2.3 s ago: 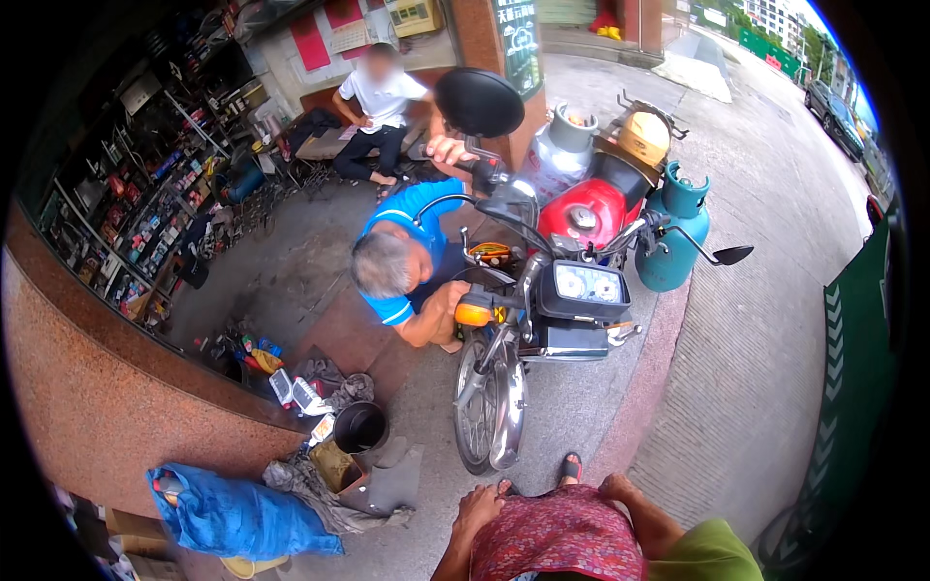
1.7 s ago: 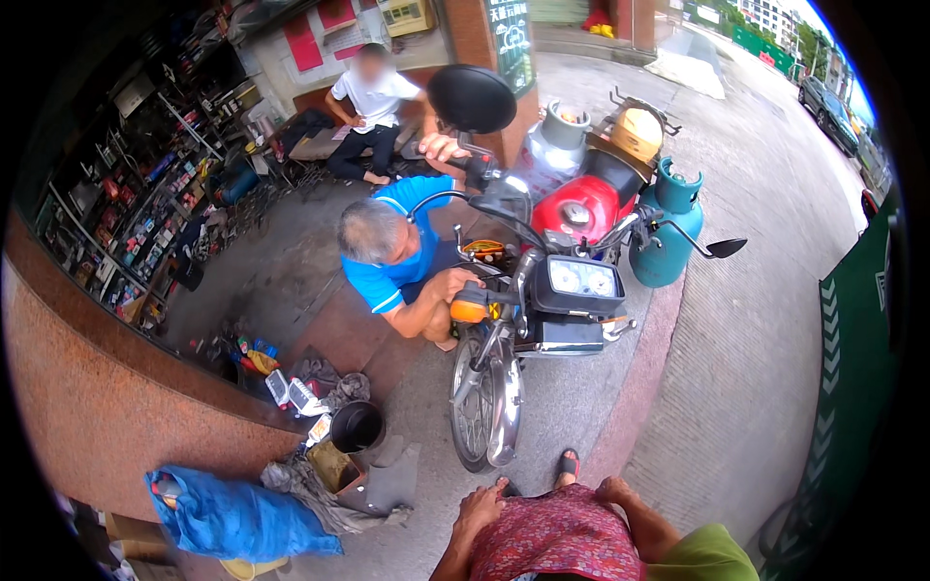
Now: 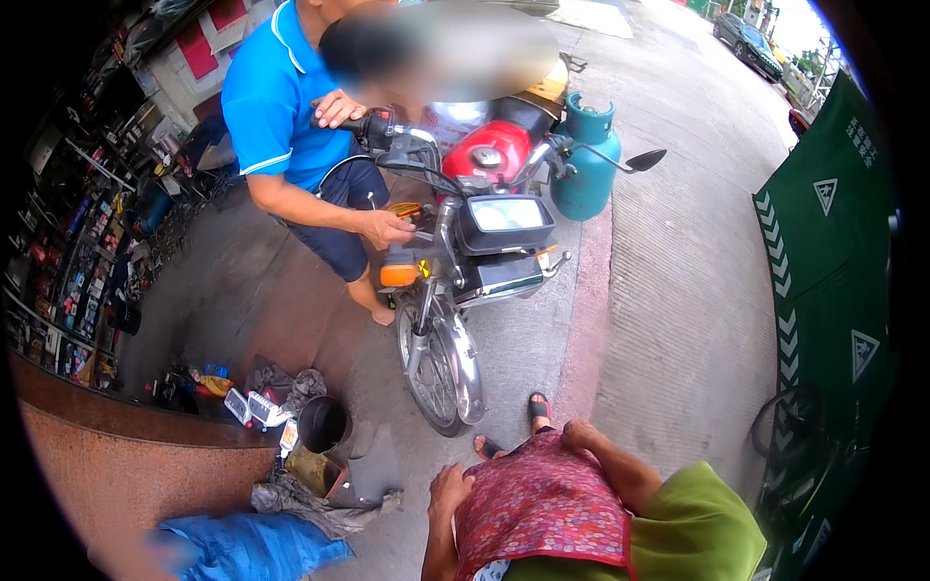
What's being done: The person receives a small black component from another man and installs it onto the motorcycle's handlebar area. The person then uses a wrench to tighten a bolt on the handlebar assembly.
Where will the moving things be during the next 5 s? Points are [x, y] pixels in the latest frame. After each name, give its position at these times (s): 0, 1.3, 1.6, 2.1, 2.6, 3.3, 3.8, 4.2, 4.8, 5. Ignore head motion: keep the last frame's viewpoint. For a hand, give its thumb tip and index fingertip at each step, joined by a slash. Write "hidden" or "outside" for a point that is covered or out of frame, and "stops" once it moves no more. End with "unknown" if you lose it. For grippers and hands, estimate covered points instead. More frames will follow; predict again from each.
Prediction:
black clutch cable: hidden hidden hidden hidden hidden [521, 208] [521, 208] [542, 194] [542, 215] [539, 214]
left hand: [472, 476]/[460, 466] [467, 477]/[455, 468] [466, 473]/[454, 463] [466, 475]/[455, 468] [462, 476]/[451, 467] [508, 412]/[489, 403] [572, 278]/[560, 264] [554, 252]/[554, 260] [595, 204]/[589, 196] [599, 207]/[595, 201]
right hand: [565, 437]/[568, 434] [560, 436]/[563, 435] [559, 437]/[562, 435] [558, 435]/[561, 432] [565, 388]/[568, 389] [546, 206]/[542, 199] [546, 213]/[543, 209] [569, 194]/[573, 193] [604, 216]/[594, 217] [602, 222]/[591, 227]

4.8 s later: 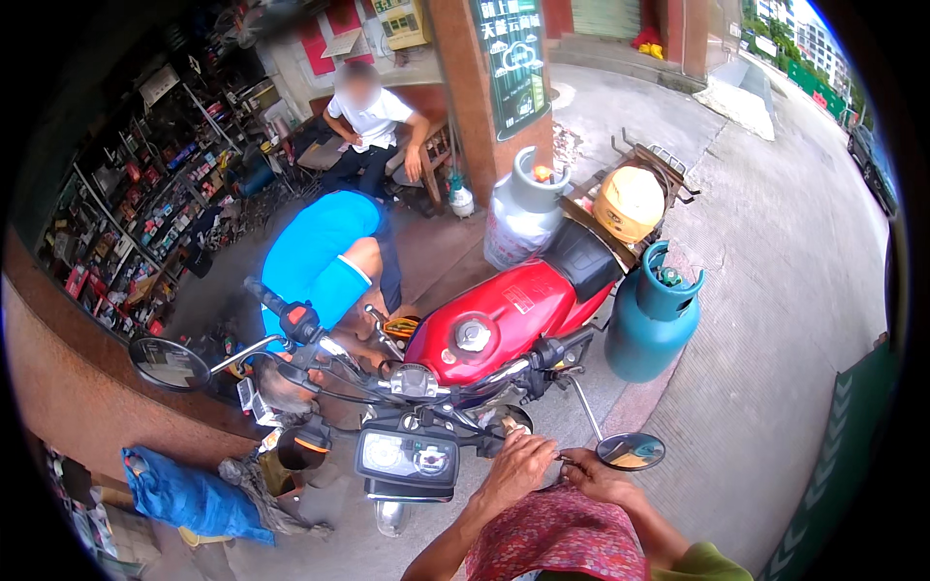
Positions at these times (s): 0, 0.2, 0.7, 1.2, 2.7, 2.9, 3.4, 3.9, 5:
black clutch cable: [487, 439] [488, 433] [495, 434] [493, 430] hidden hidden hidden [503, 452] [466, 439]
left hand: [553, 458]/[554, 443] [558, 461]/[561, 449] [569, 465]/[562, 463] [573, 455]/[556, 448] [526, 521]/[502, 507] [529, 519]/[512, 504] [539, 492]/[536, 478] [562, 482]/[560, 472] [533, 488]/[532, 466]
right hand: [563, 468]/[561, 456] [565, 466]/[555, 461] [598, 464]/[591, 458] [591, 366]/[588, 330] [578, 382]/[593, 358] [574, 428]/[586, 417] [493, 504]/[486, 453] [561, 490]/[549, 458] [568, 483]/[567, 459]

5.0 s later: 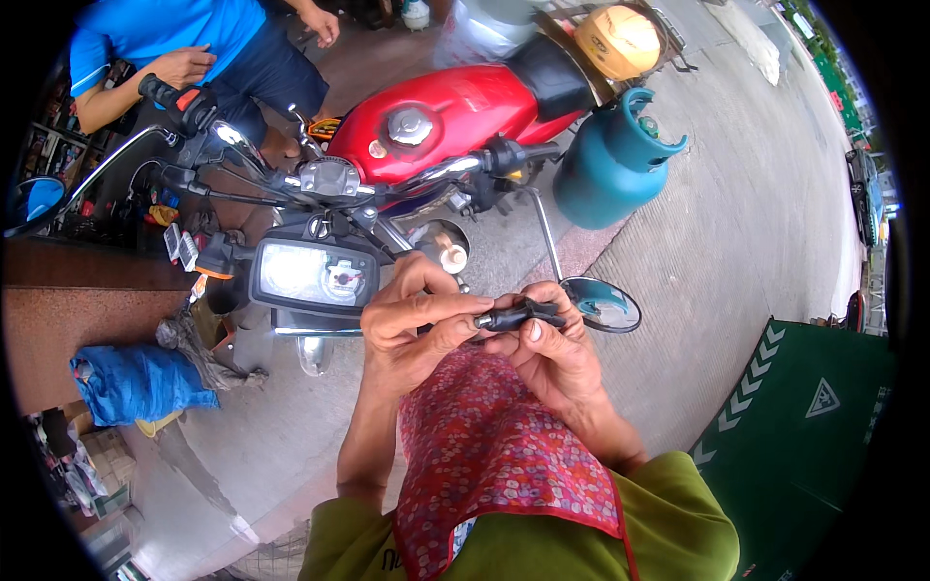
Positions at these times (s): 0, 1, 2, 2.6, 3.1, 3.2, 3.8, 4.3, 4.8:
small black rubber lever cover: [520, 314] [532, 325] [538, 319] [538, 327] [543, 337] [532, 348] [518, 373] [498, 358] [519, 344]
black clutch cable: [389, 250] [391, 255] [388, 259] [401, 267] [398, 259] [396, 260] [395, 269] [399, 268] [418, 268]
left hand: [481, 331]/[482, 297] [474, 345]/[474, 321] [479, 360]/[477, 347] [491, 357]/[481, 345] [493, 354]/[487, 339] [488, 359]/[488, 337] [476, 373]/[481, 358] [487, 363]/[486, 351] [506, 344]/[510, 330]
right hand: [530, 330]/[529, 293] [527, 350]/[536, 309] [521, 344]/[514, 317] [517, 350]/[509, 326] [509, 356]/[507, 332] [509, 364]/[503, 342] [514, 401]/[492, 349] [497, 378]/[497, 341] [525, 364]/[531, 331]

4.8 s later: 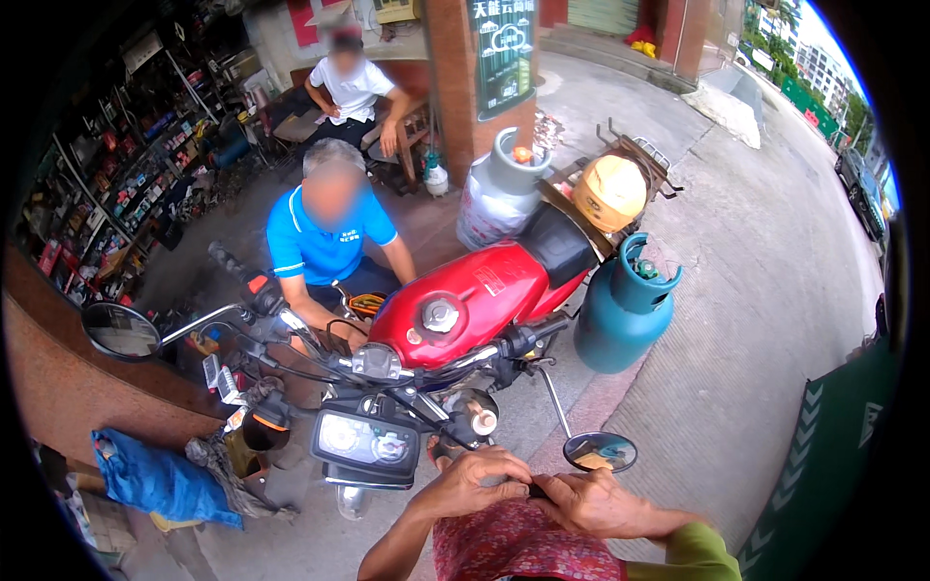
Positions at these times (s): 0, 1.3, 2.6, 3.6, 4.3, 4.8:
small black rubber lever cover: [536, 491] [539, 479] [504, 464] [506, 455] hidden hidden
black clutch cable: [453, 439] [448, 427] [443, 423] [440, 420] [438, 431] [437, 434]
left hand: [525, 492]/[529, 481] [511, 471]/[519, 464] [499, 444]/[507, 430] [495, 436]/[498, 415] [505, 491]/[499, 482] [518, 454]/[502, 456]
right hand: [542, 505]/[545, 481] [529, 484]/[541, 474] [515, 478]/[514, 471] [510, 469]/[517, 455] [540, 505]/[534, 497] [550, 457]/[549, 452]

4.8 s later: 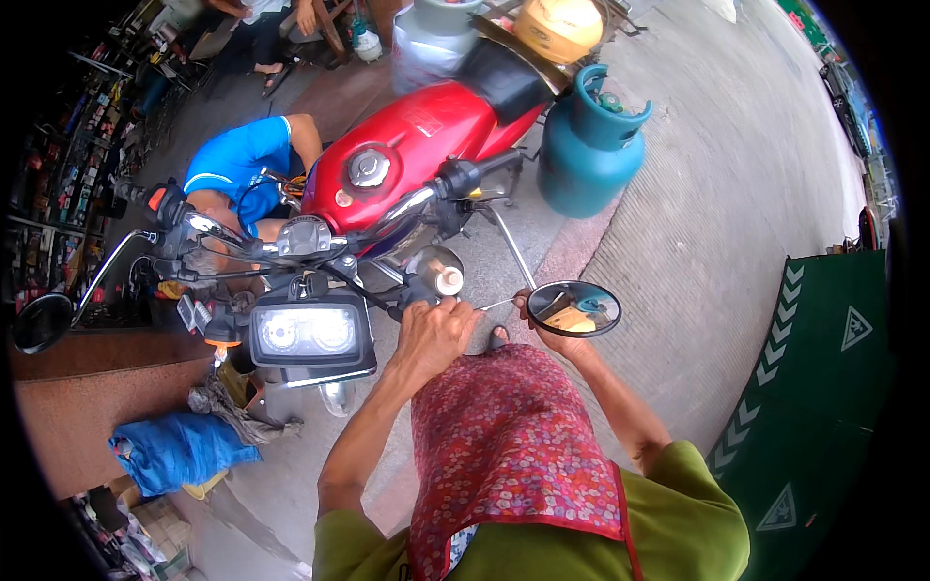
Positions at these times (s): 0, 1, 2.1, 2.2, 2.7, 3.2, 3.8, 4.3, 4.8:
small black rubber lever cover: hidden hidden [432, 299] [435, 309] [442, 274] [427, 278] [410, 283] [414, 278] hidden
black clutch cable: [387, 306] [416, 286] [390, 290] [394, 295] [407, 271] [386, 271] [371, 269] [448, 294] [411, 288]
left hand: [478, 316]/[461, 321] [518, 305]/[506, 307] [510, 285]/[511, 295] [501, 282]/[504, 297] [522, 251]/[511, 258] [477, 272]/[454, 268] [372, 275]/[386, 265] [362, 271]/[366, 266] [484, 296]/[476, 282]
right hand: [519, 315]/[518, 309] [563, 308]/[557, 298] [513, 161]/[515, 147] [507, 176]/[507, 165] [534, 233]/[514, 234] [524, 269]/[514, 274] [491, 290]/[480, 293] [465, 279]/[455, 282] [493, 294]/[485, 295]

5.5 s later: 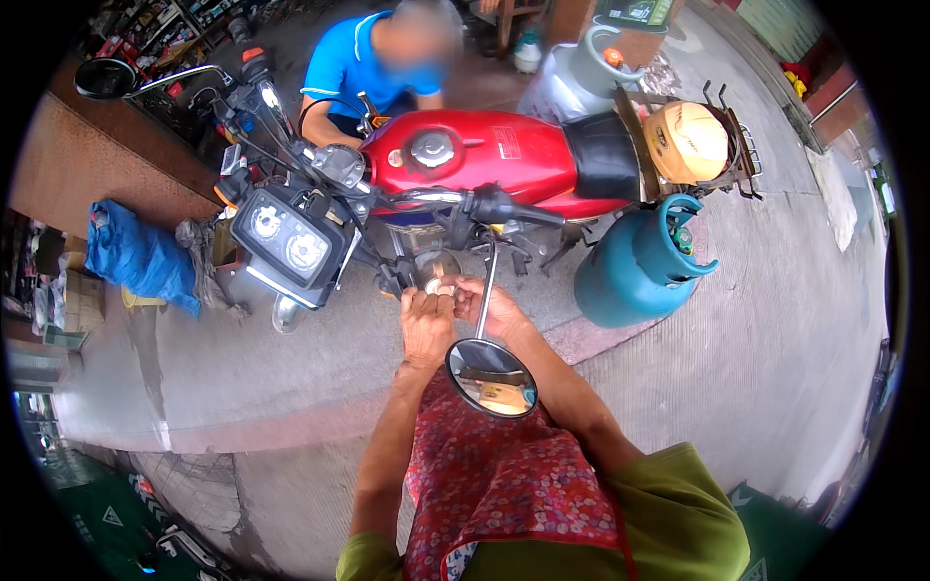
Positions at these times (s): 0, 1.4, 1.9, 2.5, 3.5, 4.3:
small black rubber lever cover: hidden hidden hidden [396, 261] [430, 243] [455, 234]
black clutch cable: [389, 275] [384, 253] [388, 250] [383, 244] [417, 222] [441, 209]
left hand: [449, 307]/[448, 309] [458, 266]/[442, 283] [456, 251]/[446, 270] [460, 255]/[452, 272] [477, 249]/[477, 257] [488, 262]/[491, 268]
right hand: [462, 280]/[448, 279] [467, 251]/[458, 246] [470, 245]/[464, 245] [483, 243]/[474, 242] [492, 236]/[477, 219] [495, 245]/[481, 236]

